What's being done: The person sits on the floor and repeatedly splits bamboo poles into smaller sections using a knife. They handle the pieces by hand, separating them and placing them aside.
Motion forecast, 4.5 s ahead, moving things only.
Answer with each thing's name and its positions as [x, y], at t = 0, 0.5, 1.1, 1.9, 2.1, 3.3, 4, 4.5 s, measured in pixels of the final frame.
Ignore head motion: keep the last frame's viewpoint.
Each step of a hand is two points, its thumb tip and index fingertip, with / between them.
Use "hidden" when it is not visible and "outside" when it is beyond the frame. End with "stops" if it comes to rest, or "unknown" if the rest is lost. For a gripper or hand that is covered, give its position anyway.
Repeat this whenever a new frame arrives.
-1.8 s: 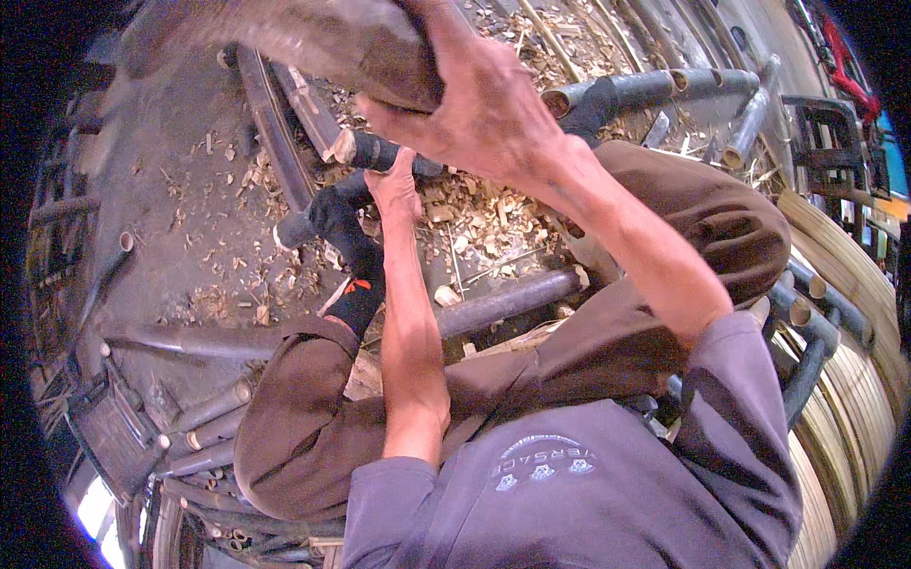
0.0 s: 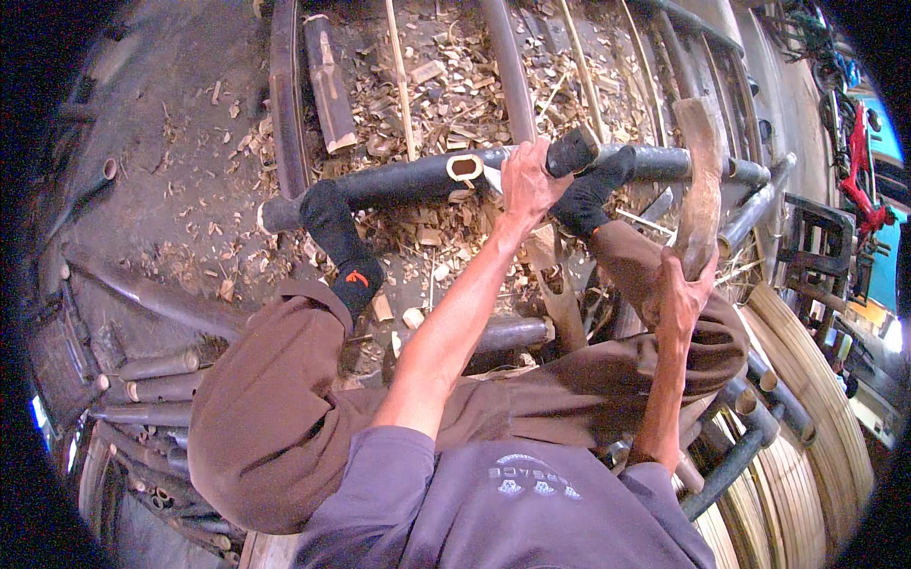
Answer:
curved wooden mallet club: [699, 192] [731, 155] [585, 161] [396, 62] [308, 65] [590, 99] [719, 207] [589, 187]
chisel knife with black wrapped handle: [548, 161] [536, 154] [524, 164] [392, 173] [394, 168] [536, 162] [533, 182] [534, 174]
left hand: [568, 178]/[551, 151] [559, 165]/[544, 142] [547, 171]/[532, 144] [418, 169]/[404, 161] [424, 164]/[408, 149] [566, 175]/[554, 154] [536, 204]/[536, 169] [542, 195]/[542, 158]
right hand: [671, 253]/[706, 236] [659, 201]/[701, 204] [586, 214]/[616, 191] [447, 148]/[491, 49] [400, 152]/[437, 34] [590, 187]/[640, 129] [647, 270]/[685, 262] [571, 242]/[615, 227]

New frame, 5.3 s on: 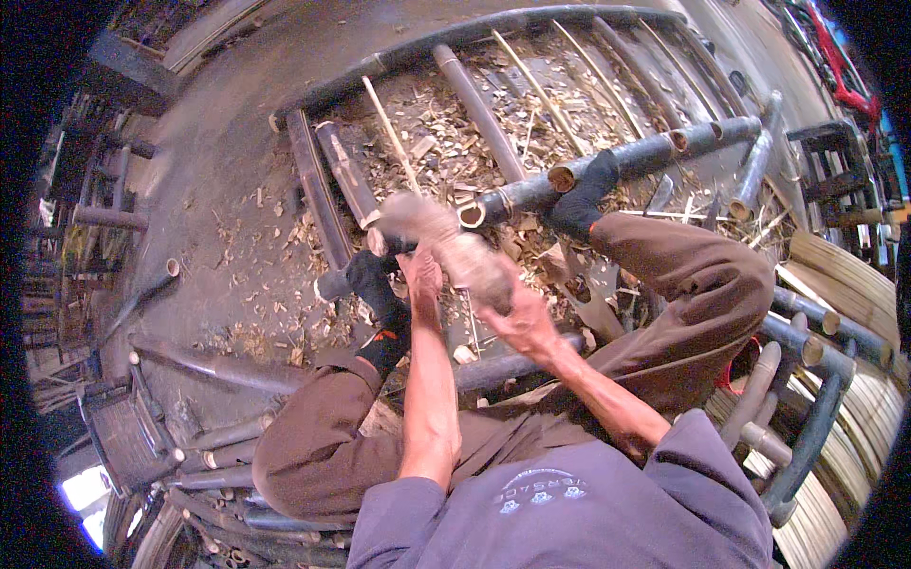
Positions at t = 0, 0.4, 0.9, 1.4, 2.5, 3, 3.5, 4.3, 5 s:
curved wooden mallet club: [450, 249] [344, 324] [380, 263] [407, 273] [648, 166] [665, 198] stops
chisel knife with black wrapped handle: [400, 242] [425, 239] [426, 236] [437, 236] [523, 195] [563, 225] [554, 227] [492, 257] [495, 249]
left hand: [433, 228]/[423, 220] [441, 231]/[428, 224] [442, 238]/[428, 230] [472, 245]/[455, 235] [543, 211]/[527, 186] [552, 235]/[566, 213] [430, 151]/[420, 136] [520, 237]/[491, 253] [476, 228]/[503, 234]
right hand: [478, 306]/[501, 255] [395, 378]/[396, 302] [394, 340]/[404, 278] [435, 313]/[455, 266] [650, 187]/[641, 198] [574, 221]/[579, 214] [543, 216]/[565, 189] [484, 249]/[479, 250] [506, 259]/[490, 234]

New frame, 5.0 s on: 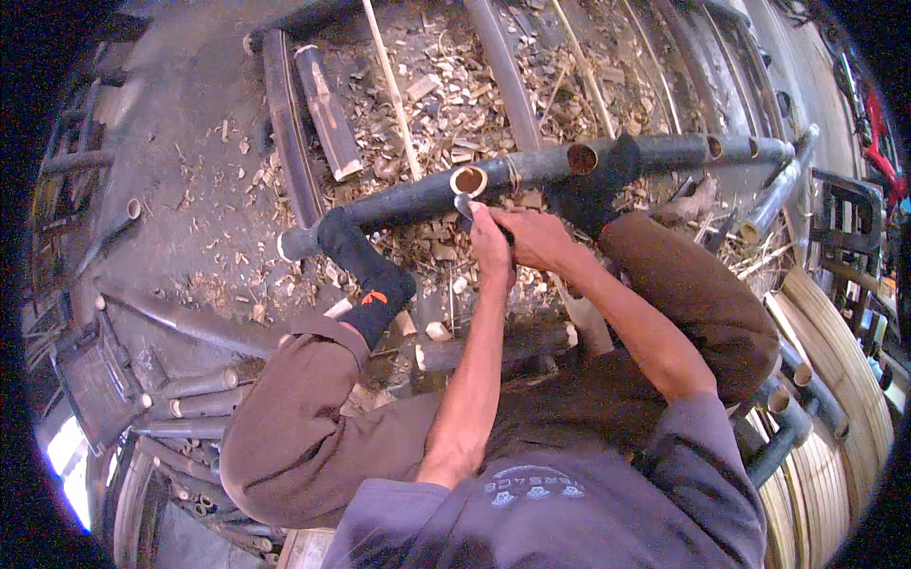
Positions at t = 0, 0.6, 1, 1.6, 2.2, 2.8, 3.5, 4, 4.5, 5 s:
chisel knife with black wrapped handle: [491, 228] [485, 232] [462, 210] [453, 215] [513, 212] [457, 219] [549, 182] [469, 100] [449, 139] [457, 148]
left hand: [474, 201]/[502, 210] [478, 200]/[483, 218] [472, 186]/[453, 204] [469, 199]/[451, 216] [504, 179]/[509, 203] [477, 203]/[448, 209] [426, 143]/[425, 152] [387, 102]/[414, 101] [420, 93]/[431, 93] [413, 105]/[414, 105]
right hand: [503, 243]/[488, 209] [472, 248]/[475, 206] [417, 223]/[437, 193] [418, 212]/[443, 192] [509, 229]/[507, 197] [434, 222]/[456, 190] [573, 206]/[591, 133] [463, 53]/[453, 86] [428, 103]/[433, 103] [433, 111]/[431, 115]

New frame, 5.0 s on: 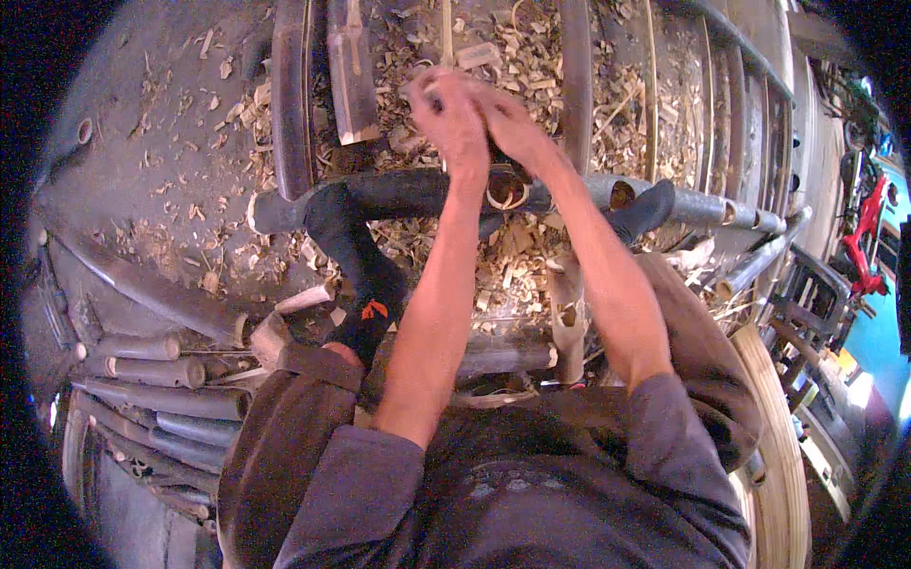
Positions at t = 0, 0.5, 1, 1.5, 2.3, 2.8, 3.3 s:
chisel knife with black wrapped handle: [491, 142] [544, 181] [411, 182] [477, 138] [504, 136] [530, 152] [499, 144]
left hand: [451, 73]/[449, 72] [621, 155]/[610, 147] [365, 168]/[359, 166] [502, 58]/[496, 63] [472, 73]/[450, 69] [572, 77]/[565, 78] [543, 68]/[530, 68]
right hand: [480, 91]/[467, 91] [611, 167]/[587, 143] [391, 189]/[383, 178] [510, 83]/[503, 71] [485, 85]/[467, 84] [574, 99]/[549, 83] [539, 81]/[521, 85]

